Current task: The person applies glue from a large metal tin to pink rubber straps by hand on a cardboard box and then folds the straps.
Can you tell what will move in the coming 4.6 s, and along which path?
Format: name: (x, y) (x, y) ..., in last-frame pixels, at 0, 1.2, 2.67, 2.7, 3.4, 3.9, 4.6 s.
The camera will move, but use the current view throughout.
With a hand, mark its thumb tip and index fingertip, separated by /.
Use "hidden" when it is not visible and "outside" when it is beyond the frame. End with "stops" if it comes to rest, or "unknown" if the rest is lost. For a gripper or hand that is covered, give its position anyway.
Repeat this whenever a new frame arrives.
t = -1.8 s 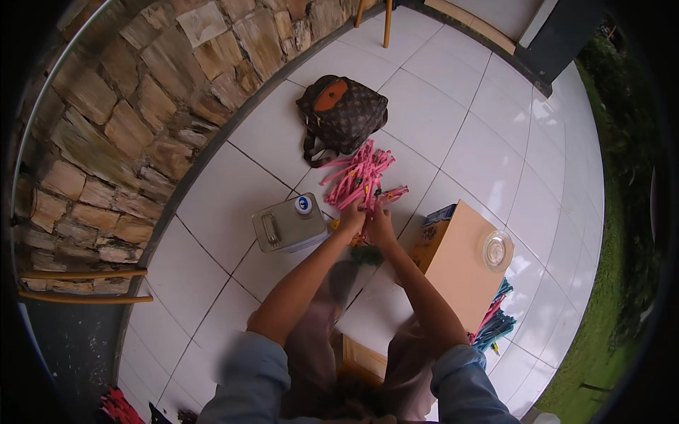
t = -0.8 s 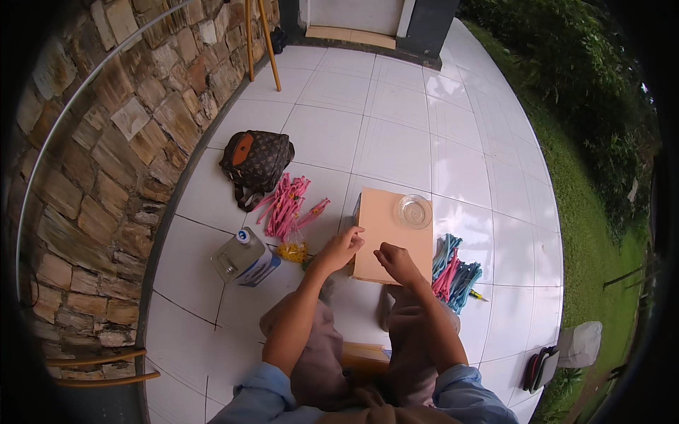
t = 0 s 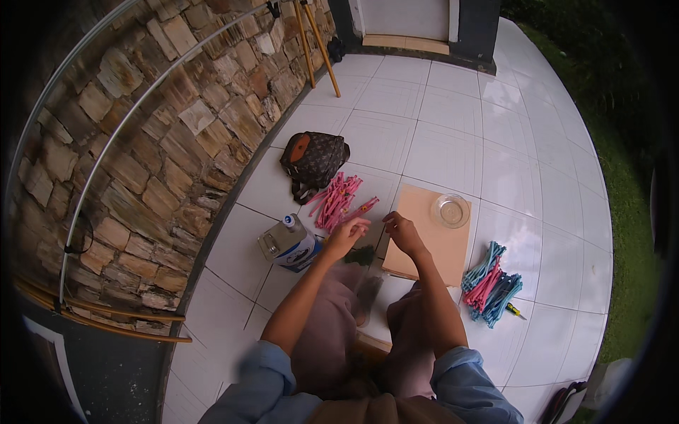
large metal glue tin: (289, 245) (308, 241) (361, 226) (360, 226) (332, 215) (330, 210) (386, 196)
small blue and white tin cap: (289, 220) (309, 218) (412, 233) (410, 232) (401, 230) hidden hidden
left hand: (362, 228)/(367, 223) (303, 237)/(298, 243) (348, 208)/(339, 214) (349, 208)/(341, 214) (309, 192)/(307, 198) (291, 221)/(284, 178) (367, 216)/(343, 158)
right hand: (386, 225)/(386, 220) (310, 230)/(316, 215) (404, 249)/(417, 205) (404, 248)/(418, 204) (338, 243)/(364, 192) (341, 229)/(385, 170) (415, 210)/(441, 189)

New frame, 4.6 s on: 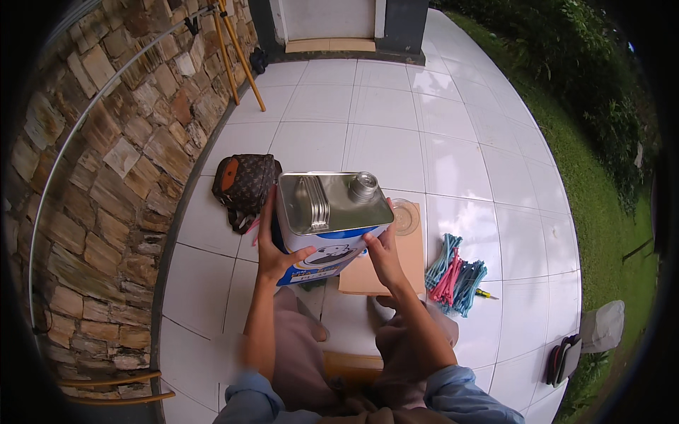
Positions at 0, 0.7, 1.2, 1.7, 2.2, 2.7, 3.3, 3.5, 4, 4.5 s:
large metal glue tin: (329, 223) (346, 218) (353, 212) (353, 211) (353, 209) (352, 207) (354, 202) (351, 201) (348, 204) (352, 199)
left hand: (313, 251)/(275, 189) (365, 217)/(366, 160) (379, 209)/(378, 157) (381, 204)/(379, 155) (384, 202)/(382, 155) (386, 201)/(381, 155) (388, 196)/(380, 149) (386, 195)/(377, 150) (384, 198)/(374, 156) (387, 192)/(380, 150)
right hand: (364, 232)/(388, 202) (386, 235)/(363, 237) (383, 233)/(359, 233) (380, 229)/(355, 231) (385, 226)/(358, 229) (384, 227)/(357, 228) (388, 222)/(359, 223) stops

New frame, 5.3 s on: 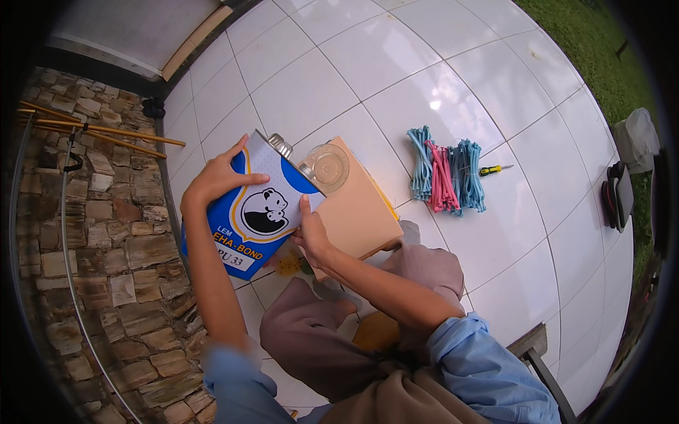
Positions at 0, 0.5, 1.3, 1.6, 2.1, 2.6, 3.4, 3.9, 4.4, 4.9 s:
large metal glue tin: (256, 207) (260, 223) (227, 276) (237, 294) (256, 302) stops
small blue and white tin cap: hidden hidden (311, 229) (311, 229) (311, 229) (311, 229) (319, 225) (222, 273) (231, 301) (236, 296)
left hand: (267, 183)/(243, 139) (242, 234)/(211, 183) (250, 301)/(203, 290) (253, 311)/(215, 308) (273, 321)/(239, 316) (271, 325)/(251, 315) (330, 220)/(321, 209) (238, 262)/(230, 259) (244, 290)/(240, 291) (248, 288)/(246, 286)
right hand: (302, 197)/(292, 212) (285, 214)/(301, 219) (236, 256)/(239, 241) (235, 271)/(248, 264) (259, 281)/(269, 272) (259, 282)/(261, 273) (331, 231)/(315, 211) (246, 267)/(224, 252) (248, 293)/(228, 282) (247, 285)/(240, 269)

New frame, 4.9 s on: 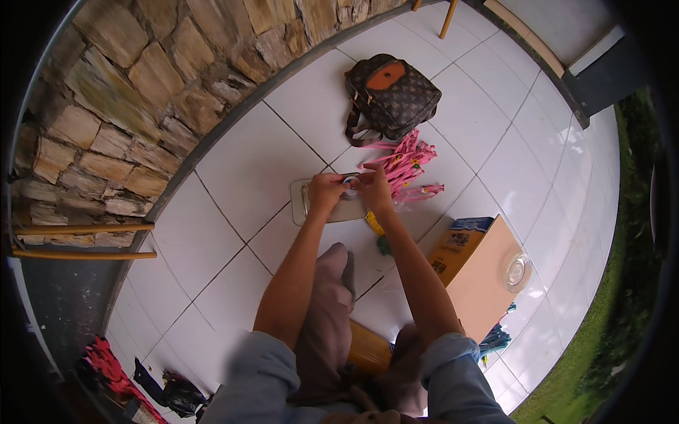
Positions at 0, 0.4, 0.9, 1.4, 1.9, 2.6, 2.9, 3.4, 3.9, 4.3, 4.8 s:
pink V-shaped rubber strap: hidden hidden hidden hidden hidden hidden (495, 331) (550, 374) (542, 344) (566, 336) (560, 325)
pink V-shaped rubber strap: hidden hidden hidden hidden hidden hidden hidden (543, 369) (520, 359) (521, 350) (515, 334)
left hand: (348, 185)/(345, 177) (346, 182)/(341, 173) (450, 218)/(452, 204) (489, 294)/(492, 290) (503, 330)/(504, 331) (459, 325)/(468, 318) (488, 327)/(501, 320) (520, 337)/(546, 337) (540, 344)/(540, 348) (563, 341)/(562, 341) (559, 327)/(558, 329)
right hand: (349, 180)/(365, 164) (352, 184)/(370, 169) (465, 269)/(463, 269) (485, 306)/(488, 303) (500, 340)/(499, 336) (465, 331)/(469, 329) (492, 341)/(496, 335) (555, 379)/(567, 367) (548, 356)/(557, 349) (497, 339)/(529, 321) (517, 338)/(532, 327)

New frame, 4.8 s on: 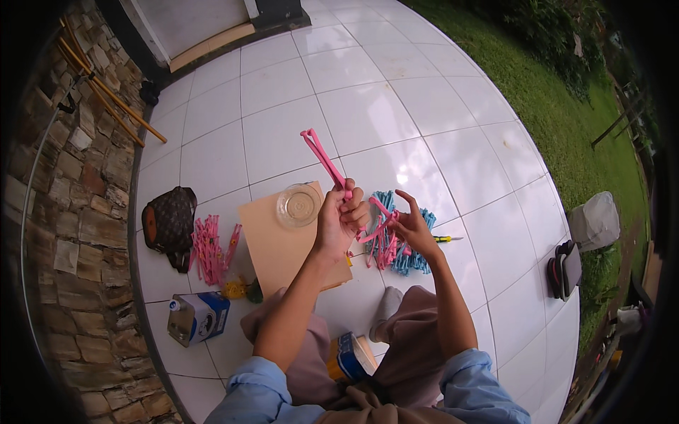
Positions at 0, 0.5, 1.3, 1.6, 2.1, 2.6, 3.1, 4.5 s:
pink V-shaped rubber strap: (343, 188) (388, 213) (371, 238) (339, 236) (356, 229) (374, 224) (356, 230) (342, 226)
pink V-shaped rubber strap: (382, 224) (425, 247) stops
left hand: (348, 189)/(349, 191) (390, 222)/(403, 219) (385, 241)/(371, 231) (339, 229)/(348, 231) (266, 220)/(268, 217) (279, 226)/(270, 223) (292, 249)/(292, 243) (292, 259)/(302, 242)
right hand: (390, 222)/(394, 195) (426, 209)/(441, 192) (431, 174)/(409, 151) (349, 202)/(329, 192) (368, 200)/(355, 197) (374, 200)/(377, 166) (354, 228)/(354, 190) (340, 222)/(353, 190)

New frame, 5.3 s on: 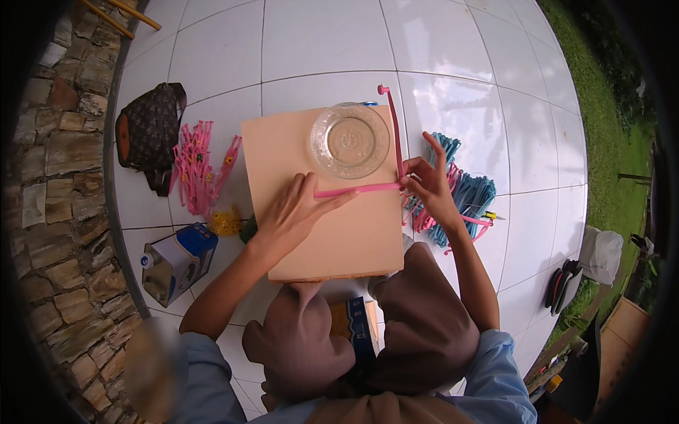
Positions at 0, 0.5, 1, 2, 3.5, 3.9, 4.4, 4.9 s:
pink V-shaped rubber strap: (401, 185) (401, 185) (399, 181) (398, 173) (396, 175) (392, 177) (389, 177) (399, 178)
left hand: (322, 211)/(355, 192) (321, 214)/(352, 192) (342, 216)/(348, 190) (370, 215)/(375, 178) (368, 219)/(370, 184) stops
right hand: (403, 179)/(423, 134) (403, 177)/(423, 139) (401, 173)/(416, 146) (400, 164)/(417, 141) (391, 149)/(353, 137) (374, 165)/(344, 145) (372, 169)/(347, 146) (408, 184)/(384, 170)

